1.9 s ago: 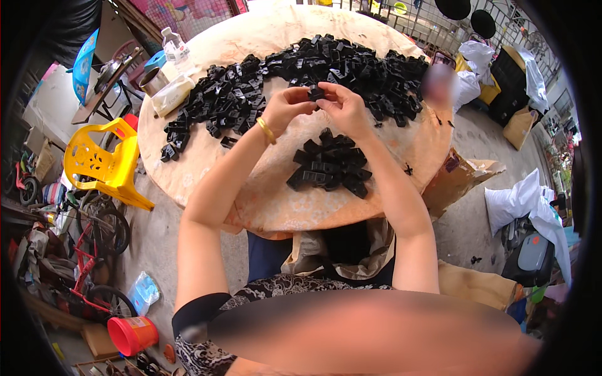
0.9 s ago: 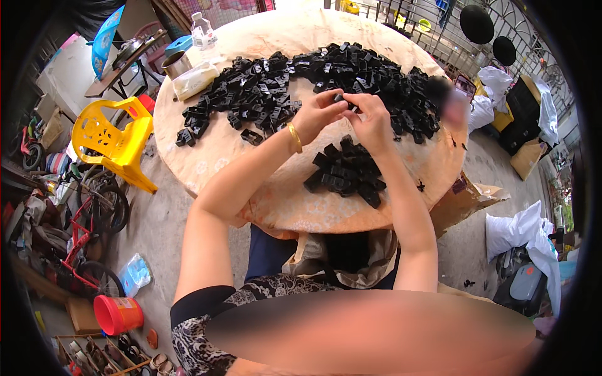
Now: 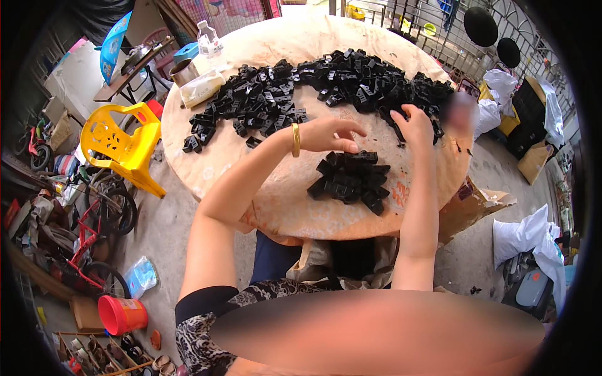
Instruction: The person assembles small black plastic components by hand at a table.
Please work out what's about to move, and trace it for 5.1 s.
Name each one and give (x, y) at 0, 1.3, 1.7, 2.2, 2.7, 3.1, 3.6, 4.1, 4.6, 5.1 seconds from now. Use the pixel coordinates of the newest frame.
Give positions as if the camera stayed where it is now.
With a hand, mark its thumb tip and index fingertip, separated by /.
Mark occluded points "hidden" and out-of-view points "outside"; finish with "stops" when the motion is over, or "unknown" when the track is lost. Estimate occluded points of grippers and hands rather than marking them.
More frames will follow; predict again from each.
black plastic clip half: hidden (320, 86) (328, 112) (344, 115) (336, 104) (335, 106) (338, 109) (336, 112) hidden hidden
black plastic clip half: hidden (343, 124) (348, 116) (356, 110) hidden hidden hidden hidden hidden hidden
left hand: (353, 148)/(363, 130) (328, 90)/(329, 80) (328, 107)/(339, 104) (340, 120)/(344, 108) (329, 107)/(331, 95) (326, 105)/(329, 94) (330, 108)/(333, 99) (335, 113)/(338, 103) (360, 169)/(369, 148) (355, 149)/(356, 140)
right hand: (393, 112)/(405, 107) (345, 130)/(340, 116) (357, 114)/(352, 101) (364, 112)/(358, 97) (344, 106)/(345, 95) (339, 110)/(342, 104) (343, 114)/(345, 109) (338, 122)/(344, 110) (403, 112)/(404, 103) (379, 131)/(380, 122)

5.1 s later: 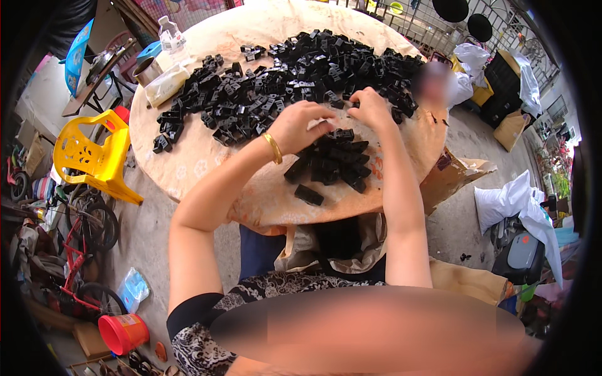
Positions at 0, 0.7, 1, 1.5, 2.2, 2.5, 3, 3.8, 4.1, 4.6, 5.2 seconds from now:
black plastic clip: hidden (339, 103) (314, 100) (311, 101) (305, 93) (310, 96) (330, 139) hidden hidden hidden hidden
black plastic clip: hidden hidden hidden hidden hidden hidden hidden (345, 75) (311, 77) (309, 96) (305, 89)
left hand: (332, 128)/(333, 118) (337, 119)/(329, 109) (318, 105)/(317, 94) (312, 111)/(308, 98) (312, 100)/(311, 85) (311, 100)/(310, 85) (333, 147)/(342, 139) (310, 96)/(317, 93) (298, 87)/(312, 89) (297, 87)/(303, 99) (303, 90)/(304, 82)
right hand: (354, 108)/(355, 99) (353, 104)/(344, 94) (349, 93)/(343, 81) (327, 99)/(319, 93) (316, 100)/(310, 82) (332, 82)/(323, 78) (358, 86)/(362, 80) (338, 82)/(338, 70) (305, 83)/(306, 66) (313, 100)/(308, 84) (314, 91)/(311, 81)

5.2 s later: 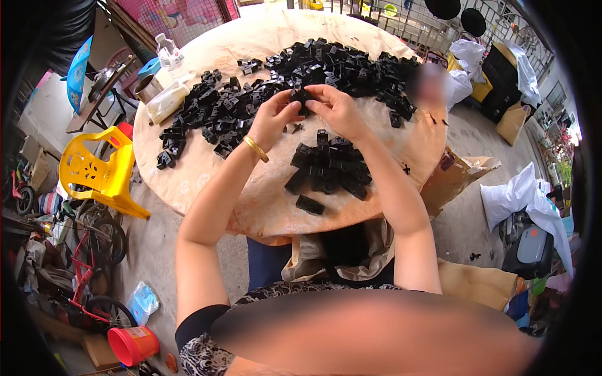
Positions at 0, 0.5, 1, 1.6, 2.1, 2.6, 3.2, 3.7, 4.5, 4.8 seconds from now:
black plastic clip: hidden hidden hidden hidden (386, 113) (307, 94) (306, 98) (297, 104) hidden hidden
left hand: (298, 101)/(299, 93) (297, 103)/(298, 91) (303, 106)/(305, 98) (319, 129)/(317, 133) (322, 128)/(319, 127) (301, 102)/(305, 95) (302, 105)/(301, 92) (302, 107)/(301, 95) (332, 146)/(347, 134) (390, 262)/(400, 262)
right hand: (309, 101)/(305, 91) (305, 107)/(307, 94) (306, 118)/(306, 94) (355, 100)/(358, 94) (388, 120)/(392, 114) (305, 100)/(305, 93) (316, 99)/(309, 85) (306, 113)/(304, 95) (337, 106)/(336, 94) (340, 110)/(339, 98)

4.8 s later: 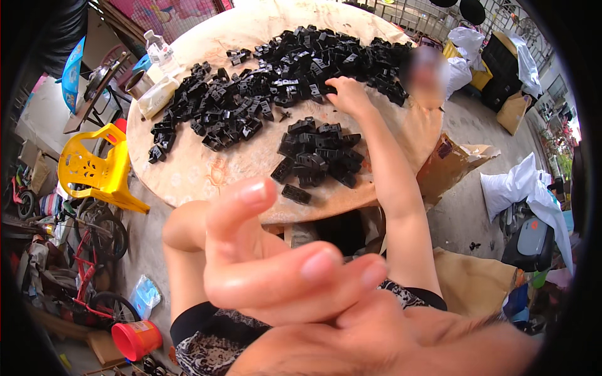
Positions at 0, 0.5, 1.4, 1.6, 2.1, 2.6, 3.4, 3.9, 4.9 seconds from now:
black plastic clip: hidden (334, 88) (319, 70) (291, 78) (286, 84) (289, 88) hidden hidden hidden
black plastic clip: hidden hidden hidden hidden hidden hidden (342, 84) (308, 84) (293, 88)
left hand: (366, 259)/(375, 259) (407, 230)/(427, 211) (295, 78)/(293, 71) (290, 90)/(290, 78) (286, 91)/(285, 80) (284, 90)/(283, 74) (304, 104)/(309, 102) (287, 88)/(290, 79) (274, 81)/(287, 83)
right hand: (328, 96)/(328, 84) (331, 93)/(333, 83) (318, 75)/(317, 63) (302, 79)/(299, 66) (298, 89)/(293, 75) (290, 96)/(286, 77) (343, 90)/(340, 77) (297, 97)/(296, 86) (304, 79)/(297, 74)

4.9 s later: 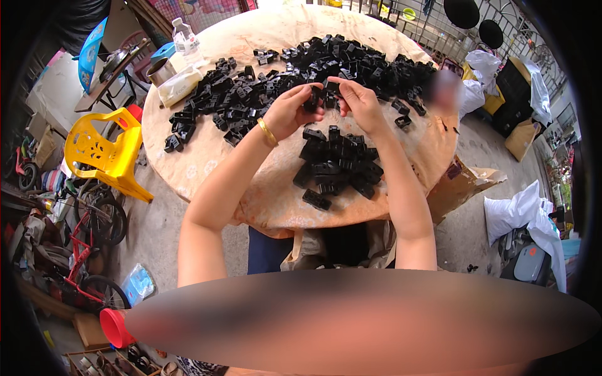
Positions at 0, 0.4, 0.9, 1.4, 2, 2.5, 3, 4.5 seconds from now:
black plastic clip: (325, 96) (312, 109) (313, 106) (314, 107) (315, 110) hidden hidden hidden
bunch of black plastic clips: (338, 165) (338, 165) (338, 165) (338, 165) (338, 165) (339, 182) (369, 229) hidden
left hand: (307, 87)/(319, 90) (309, 91)/(321, 102) (310, 86)/(327, 104) (303, 82)/(326, 110) (325, 115)/(327, 108) (342, 207)/(336, 154) (348, 263)/(371, 242) (321, 110)/(315, 90)
right hand: (337, 89)/(330, 83) (328, 107)/(320, 102) (329, 107)/(321, 90) (328, 108)/(325, 76) (347, 102)/(341, 94) (347, 197)/(345, 163) (368, 256)/(368, 239) (375, 200)/(376, 188)

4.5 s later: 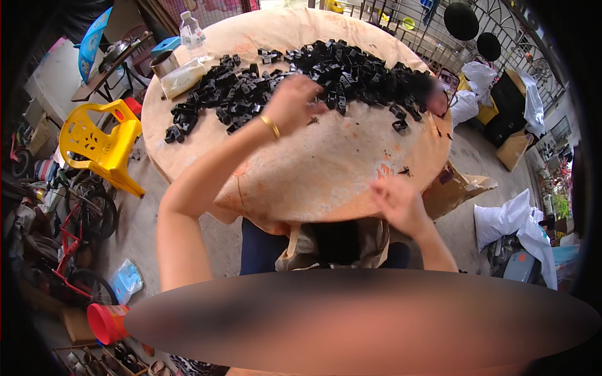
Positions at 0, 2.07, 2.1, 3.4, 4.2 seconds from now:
black plastic clip: hidden (333, 111) (335, 110) (332, 113) (350, 192)
left hand: (325, 110)/(320, 90) (325, 114)/(328, 105) (324, 111)/(327, 102) (327, 117)/(331, 103) (329, 150)/(336, 136)
right hand: (373, 197)/(375, 186) (347, 108)/(342, 99) (352, 102)/(345, 97) (343, 121)/(346, 104) (351, 147)/(351, 132)

